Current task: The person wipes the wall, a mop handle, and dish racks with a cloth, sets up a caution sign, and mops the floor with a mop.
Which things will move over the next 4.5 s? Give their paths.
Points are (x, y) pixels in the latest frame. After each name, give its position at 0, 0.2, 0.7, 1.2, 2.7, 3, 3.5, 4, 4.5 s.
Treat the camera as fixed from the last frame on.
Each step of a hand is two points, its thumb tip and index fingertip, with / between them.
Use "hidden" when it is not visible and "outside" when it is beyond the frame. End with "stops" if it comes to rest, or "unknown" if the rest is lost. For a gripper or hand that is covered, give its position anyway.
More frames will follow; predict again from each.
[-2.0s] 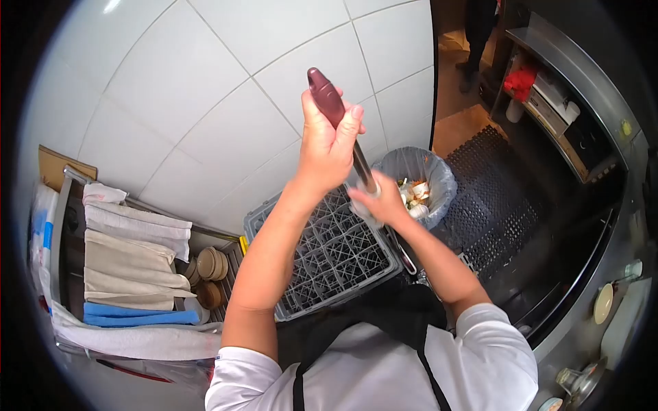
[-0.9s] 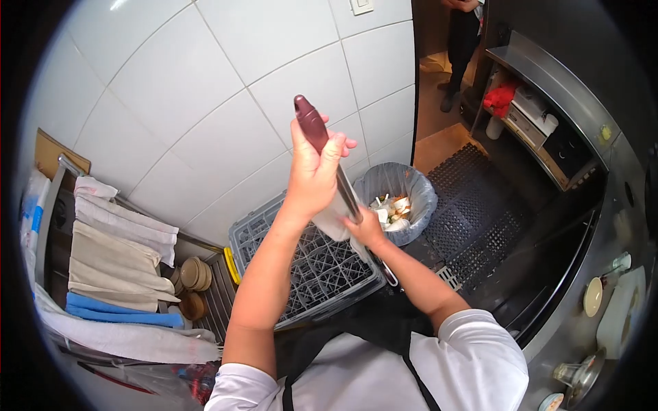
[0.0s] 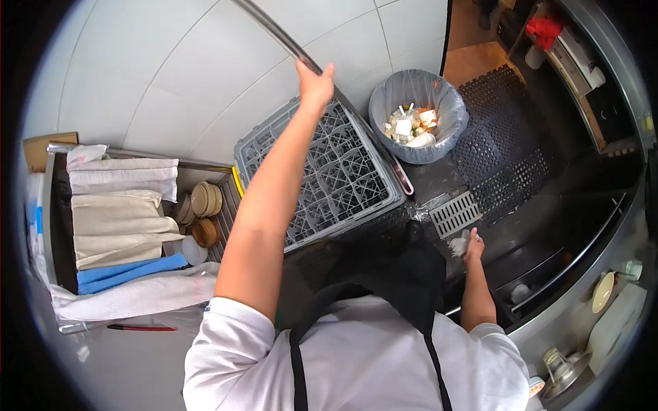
metal-handled floor brush with maroon grip: (318, 73) (327, 91) (380, 177) (423, 152) (374, 172) (374, 172) (390, 191) (452, 236) (432, 216)
white cleaning cloth: (460, 245) (443, 244) (376, 229) (407, 211) (364, 244) (368, 248) (397, 222) (434, 228) (428, 231)
left hand: (333, 63)/(305, 57) (330, 100)/(294, 99) (403, 175)/(396, 138) (440, 156)/(434, 142) (317, 196)/(306, 173) (321, 199)/(306, 173) stops
right hand: (473, 226)/(471, 233) (465, 230)/(452, 228) (399, 217)/(392, 209) (404, 198)/(426, 184) (383, 258)/(381, 244) (412, 246)/(418, 236) (395, 187)/(434, 174) (462, 215)/(462, 225) (440, 192)/(447, 209)

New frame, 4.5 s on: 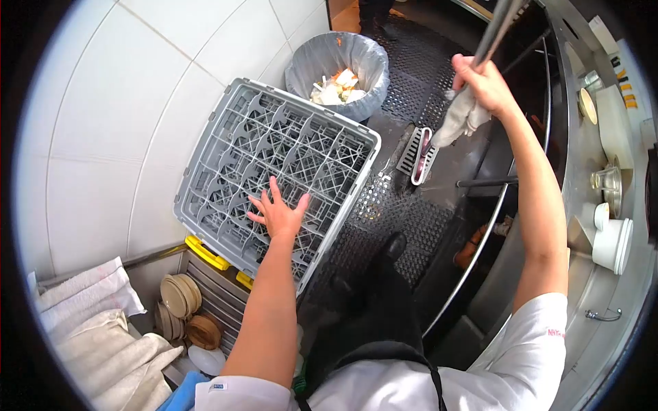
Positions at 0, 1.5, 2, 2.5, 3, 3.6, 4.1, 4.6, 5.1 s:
metal-handled floor brush with maroon grip: (475, 68) (246, 59) (243, 62) (247, 58) stops
white cleaning cloth: (462, 114) (267, 93) (268, 95) (275, 98) (376, 201) (429, 192) (375, 164) (361, 206) (344, 230)
right hand: (451, 61)/(460, 85) (253, 67)/(260, 39) (246, 81)/(250, 49) (261, 71)/(272, 57) (415, 197)/(400, 190) (449, 182)/(436, 188) (370, 174)/(373, 164) (348, 217)/(345, 214) (334, 235)/(328, 237)

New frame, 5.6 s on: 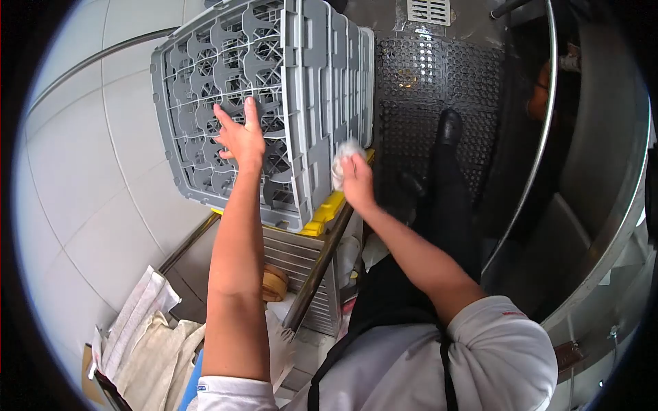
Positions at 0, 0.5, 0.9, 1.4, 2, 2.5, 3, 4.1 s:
white cleaning cloth: (347, 159) (339, 129) (339, 129) (342, 92) (341, 104) (320, 109) (331, 168) (312, 89)
right hand: (342, 161)/(342, 162) (343, 141)/(338, 134) (350, 143)/(339, 136) (342, 106)/(338, 95) (342, 128)/(331, 113) (307, 146)/(315, 119) (316, 186)/(317, 169) (289, 127)/(294, 106)

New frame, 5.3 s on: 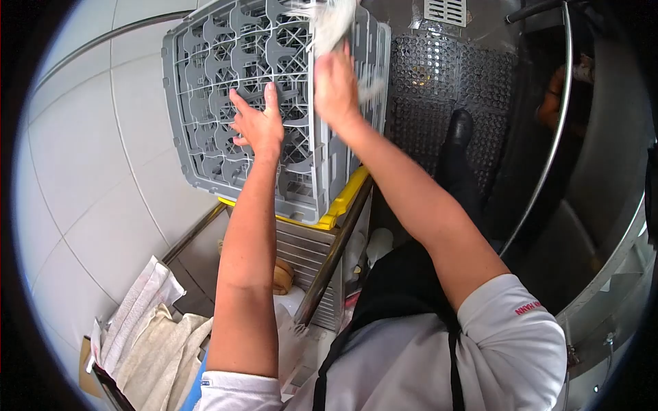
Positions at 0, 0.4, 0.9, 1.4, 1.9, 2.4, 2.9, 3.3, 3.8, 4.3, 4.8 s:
white cleaning cloth: (333, 25) (342, 52) (351, 107) (354, 36) (356, 11) (369, 197) (478, 66) hidden outside outside (195, 91)
left hand: (274, 85)/(229, 94) (273, 84)/(229, 93) (272, 86)/(230, 93) (273, 86)/(231, 93) (273, 85)/(230, 92) (274, 89)/(228, 94) (274, 90)/(226, 94) (278, 93)/(230, 97) (259, 63)/(230, 96) (490, 63)/(472, 88) outside/(287, 24)
right hand: (320, 55)/(318, 47) (321, 76)/(322, 68) (333, 125)/(335, 107) (338, 61)/(334, 59) (341, 28)/(335, 43) (398, 151)/(374, 165) (490, 29)/(472, 41) unknown

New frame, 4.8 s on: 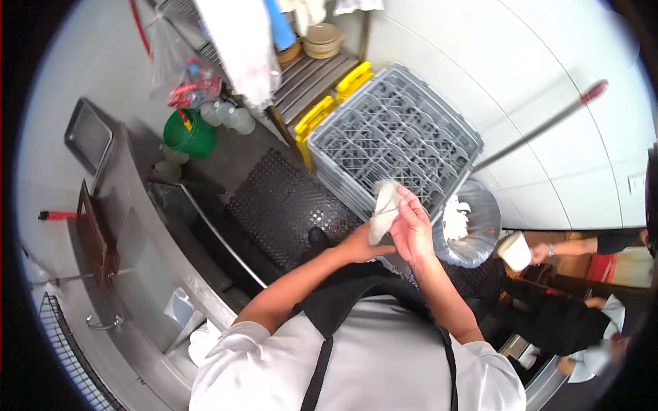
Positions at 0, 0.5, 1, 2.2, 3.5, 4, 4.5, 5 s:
white cleaning cloth: (385, 211) (281, 194) (303, 315) (398, 331) hidden hidden hidden hidden
yellow caution sign: (311, 122) (311, 122) (311, 122) (311, 122) (311, 122) (295, 141) (236, 189) (293, 250)
left hand: (391, 247)/(391, 222) (275, 199)/(283, 189) (298, 314)/(299, 320) (402, 349)/(403, 350) (320, 352)/(316, 350) (263, 308)/(265, 305) (204, 281)/(180, 283) (199, 280)/(177, 286)
right hand: (403, 200)/(399, 188) (293, 192)/(290, 185) (280, 251)/(273, 246) (267, 285)/(258, 288) (270, 234)/(268, 218) (303, 139)/(305, 126) (238, 196)/(248, 179) (304, 267)/(320, 255)

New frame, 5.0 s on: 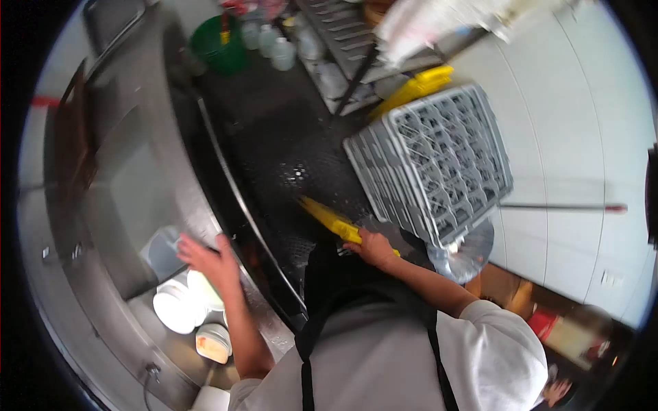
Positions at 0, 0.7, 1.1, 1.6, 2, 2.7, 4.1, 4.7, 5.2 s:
yellow caution sign: (337, 224) (441, 304) (465, 294) (483, 273) (489, 270) hidden hidden hidden hidden
red-handled mop with yellow clamp: (224, 27) (224, 27) (224, 27) (224, 27) (224, 27) (224, 27) outside outside hidden
left hand: (218, 235)/(182, 235) (355, 282)/(336, 267) (374, 301)/(359, 288) (329, 309)/(320, 307) (318, 272)/(309, 268) (307, 220)/(305, 214) outside unknown
right hand: (345, 246)/(362, 236) (454, 301)/(455, 307) (484, 290)/(478, 297) (481, 270)/(483, 272) (463, 282)/(469, 289) (345, 165)/(357, 168) (334, 79)/(337, 89) (338, 101)/(340, 108) (346, 126)/(347, 130)

